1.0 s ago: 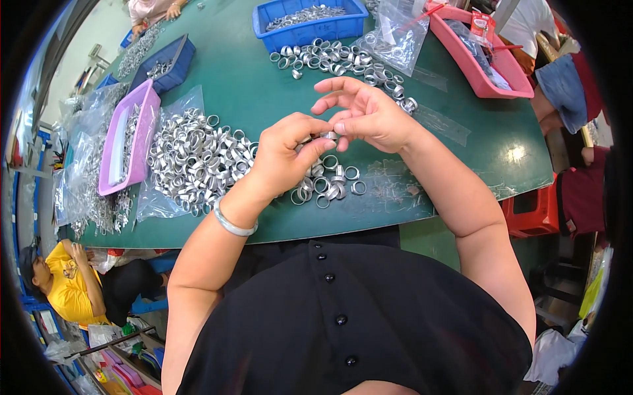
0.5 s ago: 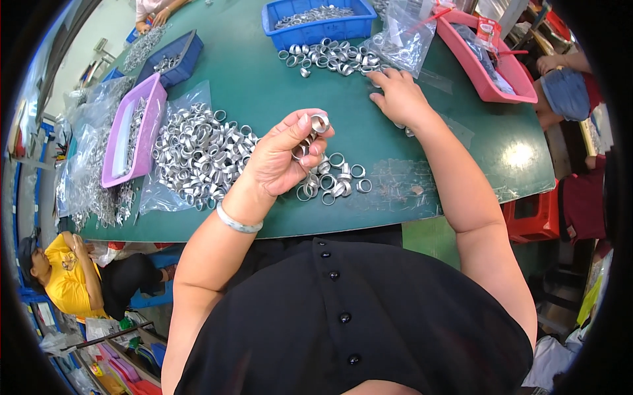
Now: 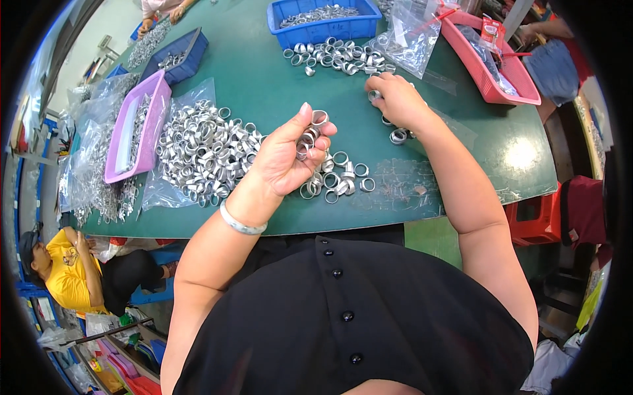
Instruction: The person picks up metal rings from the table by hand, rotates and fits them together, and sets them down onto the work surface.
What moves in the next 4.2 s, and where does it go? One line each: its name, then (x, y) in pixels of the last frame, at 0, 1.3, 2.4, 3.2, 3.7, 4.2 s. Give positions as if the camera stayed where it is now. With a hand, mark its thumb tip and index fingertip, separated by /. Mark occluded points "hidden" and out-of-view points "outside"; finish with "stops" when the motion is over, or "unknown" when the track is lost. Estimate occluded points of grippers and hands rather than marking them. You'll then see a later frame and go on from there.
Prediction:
bunch of silver metal rings: (376, 95) (353, 117) (354, 116) (355, 118) (355, 123) (356, 117)
silver metal ring: hidden (346, 105) (329, 117) (313, 114) (311, 132) (302, 130)
silver metal ring: hidden hidden (351, 105) (350, 106) (348, 112) (336, 108)
left hand: (302, 105)/(321, 120) (347, 125)/(346, 95) (326, 126)/(329, 120) (296, 108)/(321, 111) (342, 129)/(341, 108) (330, 122)/(330, 110)
right hand: (377, 101)/(370, 89) (357, 107)/(339, 100) (349, 111)/(338, 102) (350, 109)/(338, 95) (348, 118)/(334, 89) (346, 111)/(334, 101)

